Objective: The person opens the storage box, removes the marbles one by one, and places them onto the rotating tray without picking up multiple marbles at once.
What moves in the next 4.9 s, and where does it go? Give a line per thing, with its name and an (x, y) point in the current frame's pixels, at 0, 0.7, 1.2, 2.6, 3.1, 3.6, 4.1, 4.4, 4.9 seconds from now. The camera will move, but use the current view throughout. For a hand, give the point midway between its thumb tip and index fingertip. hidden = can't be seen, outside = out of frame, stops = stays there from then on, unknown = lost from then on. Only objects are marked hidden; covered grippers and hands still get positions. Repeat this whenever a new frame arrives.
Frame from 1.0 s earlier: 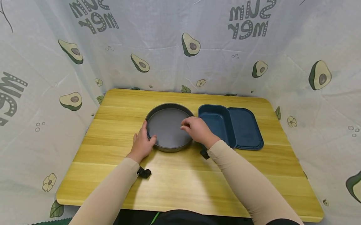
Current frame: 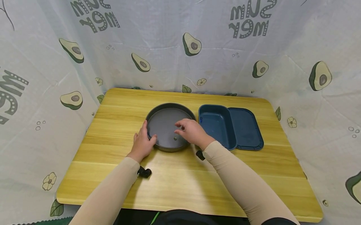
right hand: (181, 129) (202, 127) (220, 136) (227, 141) unknown

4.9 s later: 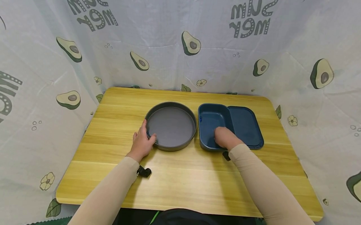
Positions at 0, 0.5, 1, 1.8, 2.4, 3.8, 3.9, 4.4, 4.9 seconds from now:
dark blue glass marble: hidden hidden hidden hidden (188, 134) (184, 135) (184, 135) (183, 139) (174, 143)
right hand: (223, 138) (214, 134) (205, 133) (196, 133) (194, 135) (193, 137) (192, 136) (192, 135) (201, 127)

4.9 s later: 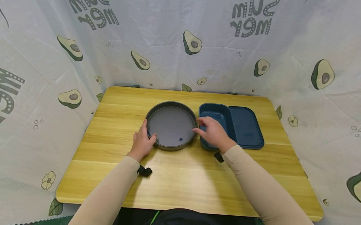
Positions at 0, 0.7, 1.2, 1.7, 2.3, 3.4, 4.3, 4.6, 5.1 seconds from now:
right hand: (202, 126) (216, 121) (213, 128) (212, 141) (213, 142) (210, 134) (207, 129) (202, 128) (196, 130)

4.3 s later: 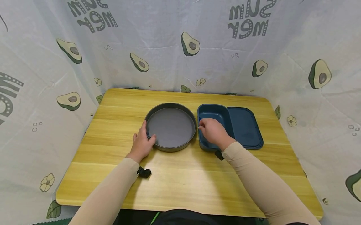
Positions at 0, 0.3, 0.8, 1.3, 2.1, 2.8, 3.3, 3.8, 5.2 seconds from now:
dark brown glass marble: hidden hidden (188, 129) (183, 131) (182, 132) (184, 132) (179, 133) (174, 128) (171, 139)
right hand: (206, 129) (201, 129) (195, 130) (191, 132) (190, 133) (190, 135) (188, 137) (187, 133) (189, 125)

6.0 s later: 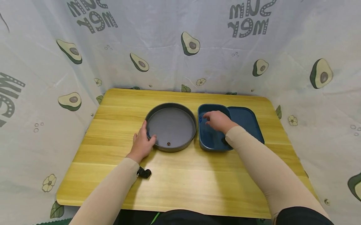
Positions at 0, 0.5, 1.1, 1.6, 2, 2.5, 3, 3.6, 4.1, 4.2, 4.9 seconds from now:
bright blue glass marble: (201, 120) (201, 120) (201, 121) (205, 117) (200, 112) (190, 113) (183, 116) (180, 116) (178, 116) (178, 117) (175, 118)
right hand: (211, 121) (208, 122) (209, 125) (211, 117) (207, 113) (196, 116) (189, 119) (187, 119) (186, 120) stops

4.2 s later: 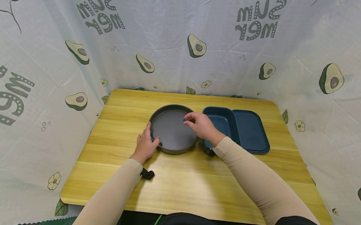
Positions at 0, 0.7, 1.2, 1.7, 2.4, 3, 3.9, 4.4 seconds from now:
bright blue glass marble: (184, 120) (184, 121) (154, 134) stops
right hand: (191, 122) (190, 123) (190, 124) (198, 119) (206, 121) (203, 121) (213, 117) (212, 120)

